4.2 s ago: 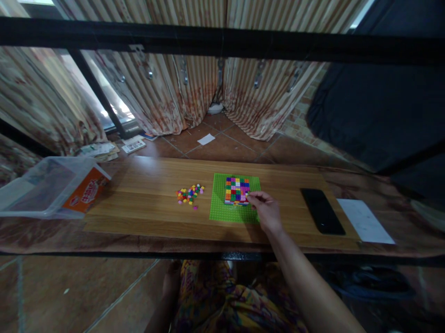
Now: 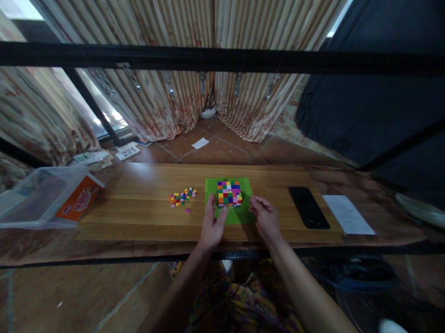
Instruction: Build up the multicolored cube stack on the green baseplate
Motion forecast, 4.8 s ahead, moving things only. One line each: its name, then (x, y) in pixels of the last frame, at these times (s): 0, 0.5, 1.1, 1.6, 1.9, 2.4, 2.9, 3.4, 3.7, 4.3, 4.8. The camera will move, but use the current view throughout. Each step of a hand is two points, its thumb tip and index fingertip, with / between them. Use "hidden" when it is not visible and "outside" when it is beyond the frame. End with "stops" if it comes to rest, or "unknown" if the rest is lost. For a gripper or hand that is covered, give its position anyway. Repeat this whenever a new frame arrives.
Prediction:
small yellow brick: hidden hidden hidden (220, 215) (241, 201) stops
left hand: (225, 208)/(214, 194) (164, 215)/(166, 207) (164, 216)/(167, 207) (165, 216)/(166, 206) (165, 215)/(166, 207) (165, 215)/(167, 207) (165, 215)/(167, 207) (165, 214)/(167, 206) (168, 205)/(170, 198) (178, 193)/(178, 194) (175, 196)/(178, 193)
right hand: (252, 199)/(252, 199) (193, 209)/(188, 210) (175, 205)/(173, 207) (220, 217)/(216, 215) (244, 205)/(242, 202) (239, 201)/(238, 201) (240, 200)/(240, 200) (238, 201)/(243, 199) (243, 202)/(246, 201) (248, 208)/(250, 207) (247, 208)/(249, 208)

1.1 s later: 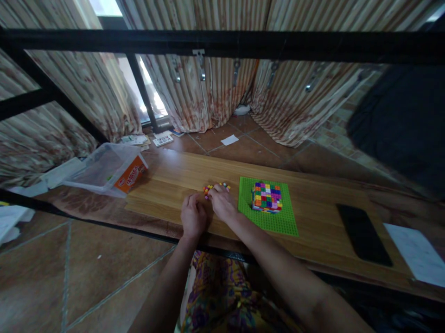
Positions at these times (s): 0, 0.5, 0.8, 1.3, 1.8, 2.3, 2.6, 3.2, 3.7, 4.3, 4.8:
small yellow brick: hidden (257, 216) (281, 206) stops
small green brick: hidden hidden hidden hidden hidden hidden hidden hidden hidden (263, 211) (288, 209)
left hand: (198, 204)/(201, 196) (199, 204)/(200, 195) (199, 204)/(200, 196) (199, 203)/(201, 196) (199, 203)/(201, 196) (199, 203)/(201, 196) (203, 195)/(205, 188) (212, 185)/(210, 186) (209, 187)/(212, 185) (262, 209)/(256, 208) (269, 218)/(265, 217)
right hand: (209, 196)/(206, 197) (260, 219)/(255, 216) (286, 211)/(282, 208) (280, 206)/(277, 206) (281, 206)/(280, 205) (279, 206)/(284, 205) (286, 208)/(288, 207) (290, 216)/(291, 216) (290, 215)/(289, 216) (270, 219)/(265, 211) (291, 213)/(287, 211)

